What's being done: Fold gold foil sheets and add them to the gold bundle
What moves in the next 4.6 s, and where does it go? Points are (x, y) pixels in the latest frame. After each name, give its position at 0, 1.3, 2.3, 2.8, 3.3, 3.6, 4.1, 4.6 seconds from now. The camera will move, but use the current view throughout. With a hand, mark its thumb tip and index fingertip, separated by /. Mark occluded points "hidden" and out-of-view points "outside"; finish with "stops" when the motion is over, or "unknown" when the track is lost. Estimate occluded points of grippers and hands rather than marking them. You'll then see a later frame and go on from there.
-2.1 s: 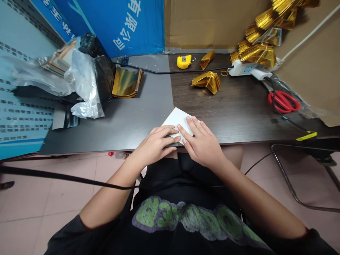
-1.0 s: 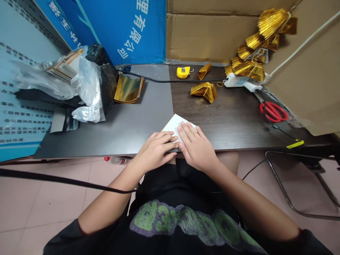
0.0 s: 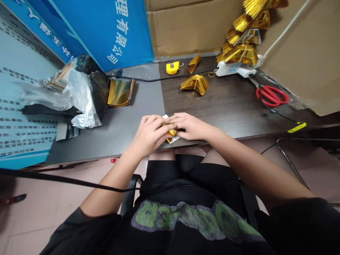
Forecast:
left hand: (170, 135)/(174, 126) (166, 149)/(172, 138) (166, 148)/(171, 138) (167, 148)/(172, 139) (168, 149)/(170, 140) (166, 150)/(168, 143) stops

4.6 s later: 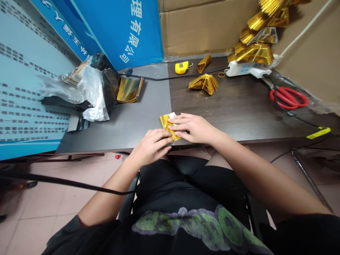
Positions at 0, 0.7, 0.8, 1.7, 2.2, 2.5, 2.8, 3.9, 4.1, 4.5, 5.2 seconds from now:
gold foil sheet with white back: (172, 126) (172, 126) (171, 127) (172, 128) (172, 127) (172, 128) (175, 126) (177, 93) (172, 86) (171, 89) (174, 95)
left hand: (169, 148)/(174, 140) (168, 149)/(175, 140) (168, 148)/(175, 140) (169, 149)/(168, 136) (163, 130)/(160, 121) (165, 136)/(167, 119) (171, 134)/(169, 117) (173, 97)/(171, 107) (173, 84)/(175, 87) (170, 90)/(172, 92) (174, 95)/(176, 98)
right hand: (176, 133)/(168, 129) (175, 133)/(168, 129) (175, 133)/(168, 129) (173, 135)/(167, 130) (174, 136)/(168, 130) (174, 137)/(167, 130) (179, 134)/(171, 127) (171, 84)/(178, 80) (165, 77)/(172, 73) (172, 83)/(175, 87) (172, 85)/(175, 90)

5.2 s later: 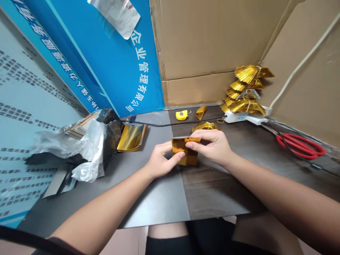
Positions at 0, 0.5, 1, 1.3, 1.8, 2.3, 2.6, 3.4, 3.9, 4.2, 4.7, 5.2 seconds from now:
gold foil sheet with white back: (185, 151) (186, 152) (186, 155) (185, 157) (185, 159) (188, 152) (187, 149) (186, 144) (187, 143) (189, 136) (190, 165) (187, 167)
left hand: (186, 152)/(186, 151) (184, 152)/(183, 149) (183, 151)/(181, 152) (177, 145)/(166, 159) (176, 144)/(173, 156) (189, 151)/(180, 158) (188, 147)/(181, 155) (193, 156)/(180, 163) (186, 147)/(181, 158) (182, 142)/(175, 143) (174, 146)/(179, 147) (179, 163)/(174, 164)
right hand: (184, 144)/(186, 146) (184, 144)/(187, 147) (184, 144)/(186, 146) (183, 146)/(185, 148) (180, 149)/(186, 148) (182, 138)/(188, 139) (182, 138)/(187, 138) (180, 150)/(181, 146) (181, 148)/(182, 144) (182, 144)/(181, 138) (187, 168)/(184, 168) (181, 159)/(182, 157)

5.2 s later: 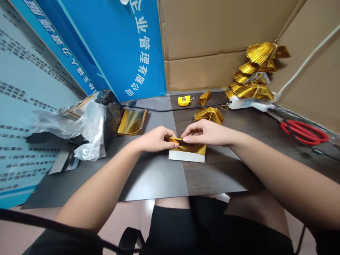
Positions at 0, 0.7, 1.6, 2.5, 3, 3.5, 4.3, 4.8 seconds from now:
left hand: (180, 146)/(174, 147) (176, 144)/(175, 143) (174, 147)/(179, 143) (170, 147)/(179, 146) (166, 144)/(175, 145) (169, 146)/(176, 148) (172, 149)/(173, 151) (171, 150)/(173, 153)
right hand: (182, 141)/(182, 140) (185, 149)/(183, 140) (184, 145)/(182, 145) (182, 143)/(179, 146) (182, 144)/(181, 148) (180, 145)/(185, 150) (181, 147)/(180, 149) (180, 147)/(178, 150)

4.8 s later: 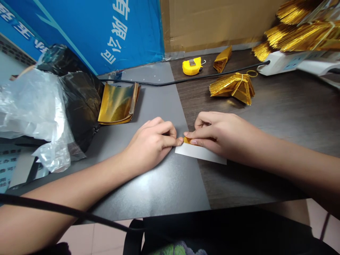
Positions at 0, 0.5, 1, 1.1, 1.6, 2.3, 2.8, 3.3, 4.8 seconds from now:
gold foil sheet with white back: (200, 149) (201, 149) (200, 148) (201, 148) (202, 146) (202, 146) (202, 147) (202, 148) (177, 179)
left hand: (179, 143)/(181, 146) (173, 135)/(183, 140) (175, 137)/(180, 145) (171, 134)/(181, 142) (174, 141)/(185, 143) (177, 143)/(185, 144) (174, 144)/(186, 143) (172, 142)/(178, 146) (180, 212)/(185, 209)
right hand: (192, 138)/(188, 141) (192, 138)/(191, 142) (191, 138)/(191, 143) (191, 137)/(192, 143) (194, 139)/(191, 135) (193, 125)/(194, 124) (190, 128)/(190, 127) (190, 139)/(187, 141) (191, 184)/(189, 183)

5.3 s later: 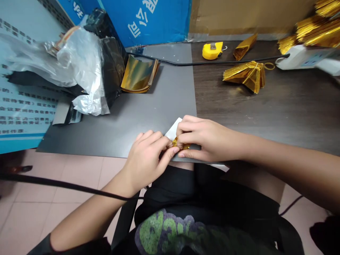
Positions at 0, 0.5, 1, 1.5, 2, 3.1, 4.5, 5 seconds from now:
left hand: (176, 147)/(168, 151) (168, 150)/(163, 153) (167, 147)/(163, 154) (167, 147)/(163, 154) (167, 146)/(163, 155) (167, 147)/(162, 155) (169, 160)/(171, 151) (168, 158)/(170, 152)
right hand: (178, 156)/(182, 151) (177, 146)/(180, 149) (175, 146)/(187, 150) (176, 145)/(187, 151) (177, 145)/(188, 151) (179, 144)/(178, 147) (192, 150)/(180, 156) (196, 162)/(192, 161)

